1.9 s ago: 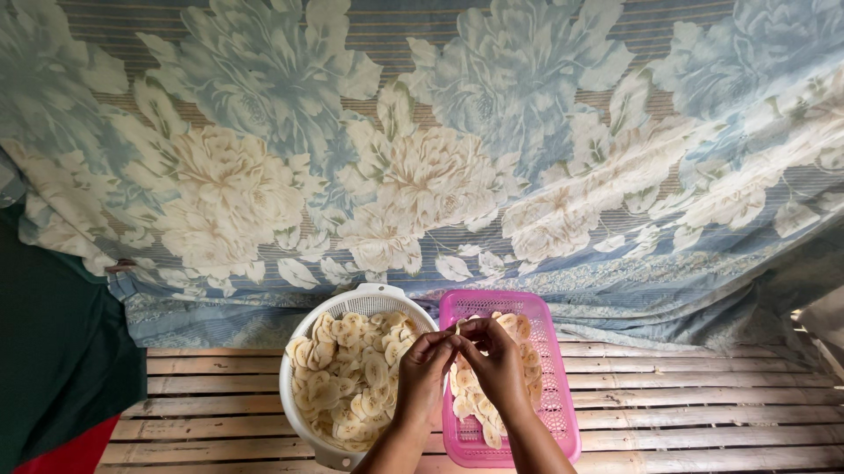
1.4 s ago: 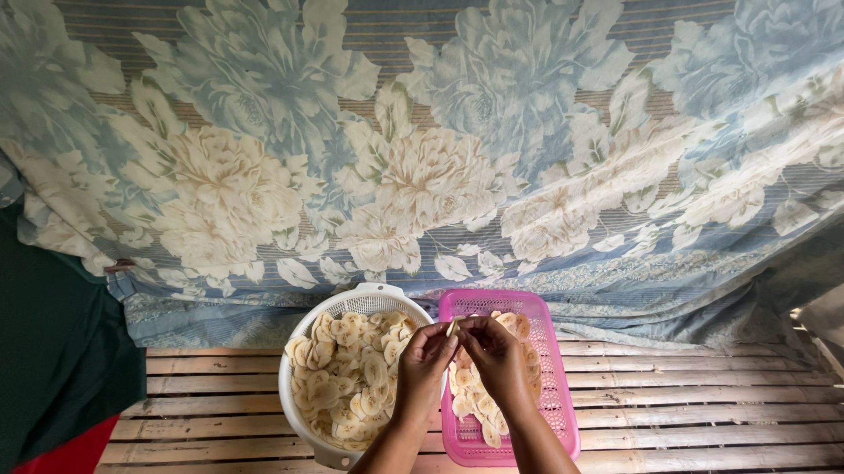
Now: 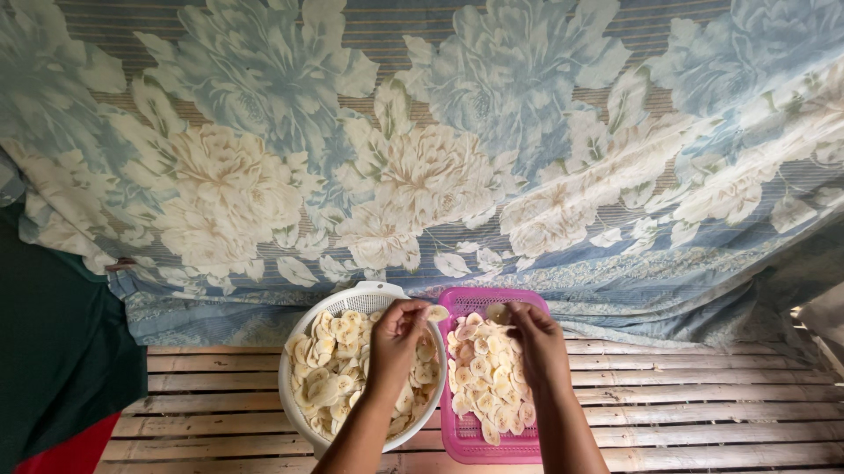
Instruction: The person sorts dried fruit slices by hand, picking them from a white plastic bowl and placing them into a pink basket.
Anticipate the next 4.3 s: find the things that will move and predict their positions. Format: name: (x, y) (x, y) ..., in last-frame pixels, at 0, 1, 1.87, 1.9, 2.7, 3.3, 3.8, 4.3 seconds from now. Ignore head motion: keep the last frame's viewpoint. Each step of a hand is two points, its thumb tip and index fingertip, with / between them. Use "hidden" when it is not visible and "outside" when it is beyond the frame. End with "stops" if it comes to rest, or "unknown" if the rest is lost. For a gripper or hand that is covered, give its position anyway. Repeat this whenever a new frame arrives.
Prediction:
handful of banana slices: hidden hidden (370, 340) (369, 340) (403, 352) (416, 357) (413, 352) (400, 327)
left hand: (428, 315)/(429, 311) (405, 378)/(409, 349) (360, 337)/(366, 327) (358, 337)/(364, 326) (392, 350)/(402, 335) (410, 354)/(418, 334) (405, 347)/(415, 334) (390, 325)/(393, 317)
right hand: (515, 310)/(508, 311) (507, 323)/(502, 320) (420, 349)/(414, 341) (417, 348)/(411, 339) (472, 306)/(463, 310) (461, 314)/(455, 315) (442, 330)/(436, 328) (437, 338)/(437, 331)

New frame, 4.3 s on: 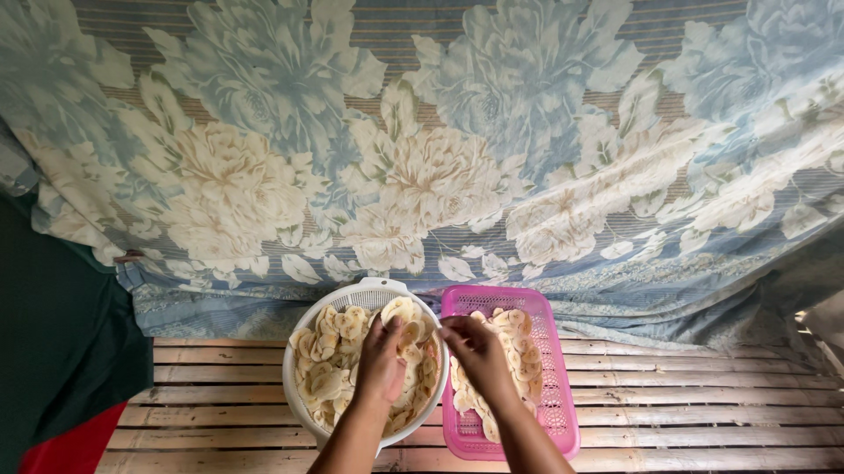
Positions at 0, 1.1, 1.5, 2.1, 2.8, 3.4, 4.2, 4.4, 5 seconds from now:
handful of banana slices: (405, 323) (411, 325) (429, 330) (428, 324) (432, 323) (430, 326) (442, 336) (447, 341) (452, 346)
left hand: (395, 320)/(398, 312) (413, 325)/(408, 310) (435, 357)/(431, 312) (436, 347)/(425, 305) (434, 338)/(429, 307) (408, 317)/(424, 305) (422, 326)/(440, 321) (426, 330)/(448, 322) (439, 342)/(458, 329)
right hand: (441, 334)/(441, 327) (488, 317)/(490, 312) (448, 339)/(447, 319) (492, 318)/(499, 312) (490, 320)/(485, 306) (501, 329)/(504, 318) (490, 351)/(495, 341) (497, 343)/(489, 327) (461, 354)/(464, 344)

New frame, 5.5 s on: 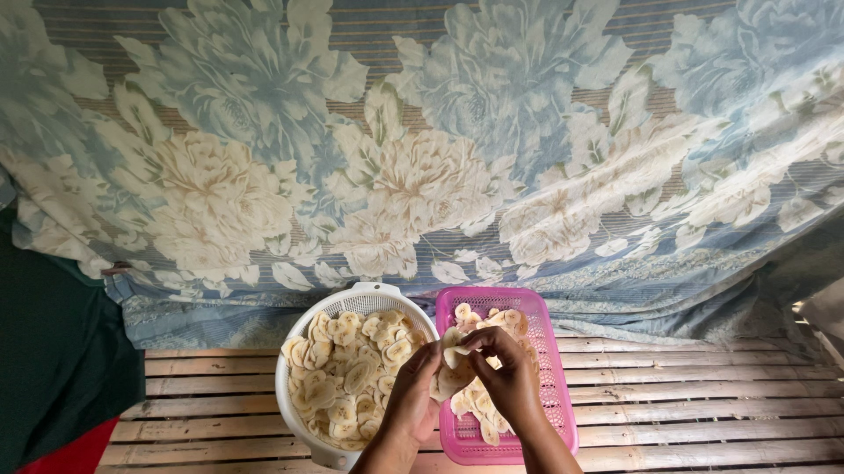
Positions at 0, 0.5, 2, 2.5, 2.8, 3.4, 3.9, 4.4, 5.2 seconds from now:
left hand: (434, 348)/(452, 343) (437, 347)/(451, 342) (438, 344)/(454, 334) (447, 355)/(440, 322) (428, 346)/(435, 322) (429, 345)/(438, 322) (448, 364)/(442, 317) (443, 371)/(439, 317) (445, 379)/(430, 311)
right hand: (470, 357)/(468, 347) (471, 379)/(470, 372) (489, 332)/(485, 328) (459, 347)/(456, 327) (496, 321)/(495, 311) (456, 361)/(451, 349) (473, 342)/(475, 331) (498, 333)/(503, 318) (488, 328)/(484, 324)

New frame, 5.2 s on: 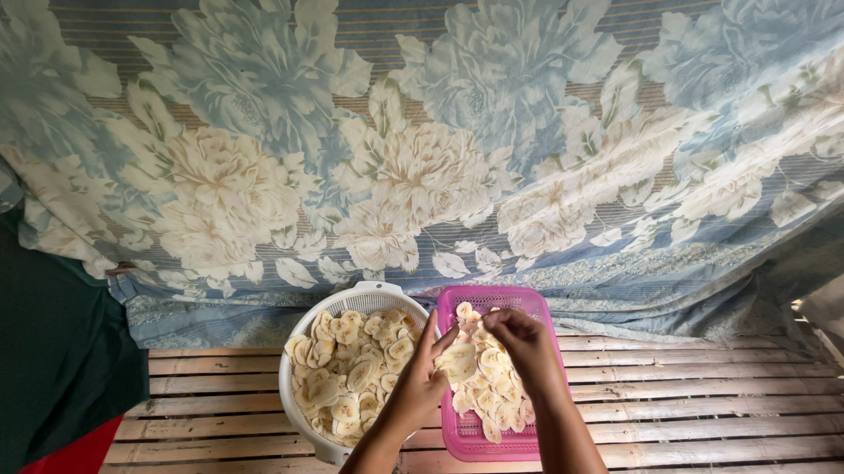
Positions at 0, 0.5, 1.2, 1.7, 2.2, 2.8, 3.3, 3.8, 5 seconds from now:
handful of banana slices: (455, 358) (447, 344) (443, 343) (448, 341) (448, 346) (449, 344) (448, 345) (464, 332) (472, 344)
thin banana slice: hidden hidden hidden hidden hidden (470, 344) (497, 325) (510, 336) hidden
left hand: (446, 376)/(431, 308) (441, 346)/(426, 307) (428, 360)/(423, 307) (437, 365)/(426, 306) (438, 372)/(429, 305) (441, 374)/(432, 303) (447, 360)/(438, 306) (467, 343)/(445, 298) (465, 362)/(467, 305)
right hand: (489, 324)/(485, 321) (469, 346)/(470, 328) (495, 327)/(501, 326) (458, 358)/(458, 344) (491, 341)/(483, 342) (479, 340)/(478, 329) (510, 322)/(508, 323) (515, 328)/(515, 325) (503, 333)/(503, 317)

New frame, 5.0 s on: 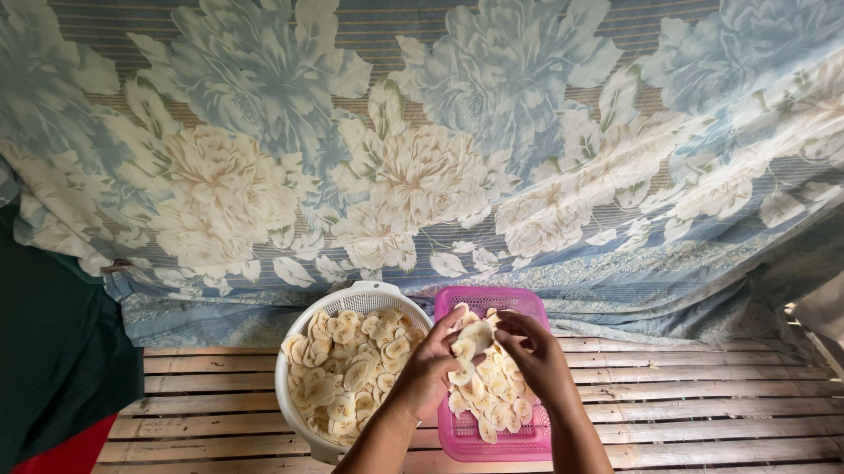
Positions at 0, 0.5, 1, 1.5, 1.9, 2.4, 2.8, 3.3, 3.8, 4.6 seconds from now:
handful of banana slices: (468, 346) (470, 339) (474, 336) (445, 326) (463, 340) (456, 343) hidden hidden hidden hidden
left hand: (461, 364)/(464, 308) (472, 354)/(460, 317) (467, 349)/(461, 336) (433, 329)/(436, 319) (456, 343)/(460, 333) (448, 346)/(442, 313) (400, 357)/(388, 328) (350, 372)/(357, 348) (411, 373)/(426, 351) (420, 377)/(438, 350)
right hand: (499, 336)/(499, 319) (501, 332)/(499, 329) (490, 342)/(490, 340) (521, 325)/(518, 311) (469, 345)/(466, 331) (468, 348)/(471, 334) (493, 338)/(496, 326) (485, 338)/(484, 328) (423, 362)/(418, 339) (474, 347)/(474, 347)

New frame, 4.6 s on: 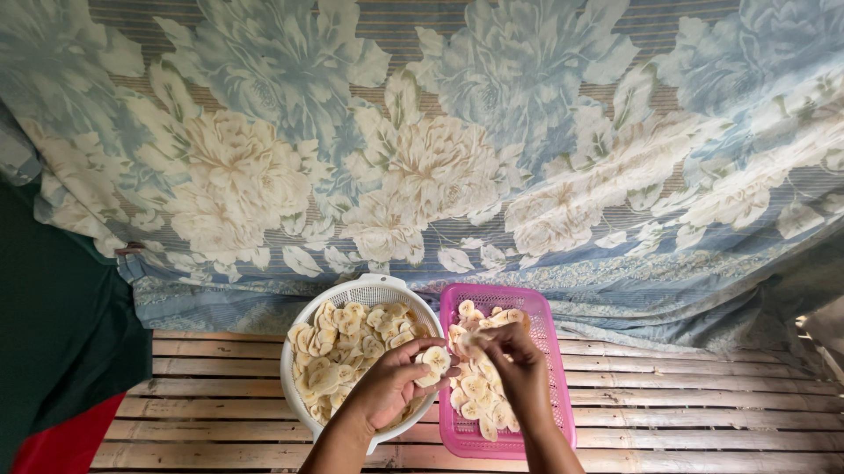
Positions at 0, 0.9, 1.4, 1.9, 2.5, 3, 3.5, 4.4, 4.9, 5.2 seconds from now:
clump of banana slices: (431, 365) (446, 333) (460, 340) (463, 340) (455, 334) hidden hidden hidden hidden hidden
thin banana slice: hidden hidden hidden hidden hidden (478, 325) (501, 332) hidden hidden hidden
left hand: (427, 370)/(446, 344) (437, 335)/(443, 335) (451, 356)/(460, 343) (456, 350)/(462, 341) (447, 337)/(443, 328) (435, 330)/(438, 315) (405, 337)/(413, 324) (419, 348)/(429, 327) (426, 338)/(429, 314) (427, 332)/(423, 306)
right hand: (482, 343)/(482, 343) (504, 327)/(507, 324) (473, 349)/(470, 342) (488, 336)/(487, 319) (510, 316)/(500, 314) (486, 324)/(480, 320) (509, 319)/(506, 315) (448, 333)/(443, 329) (444, 338)/(443, 327) (478, 321)/(478, 315)

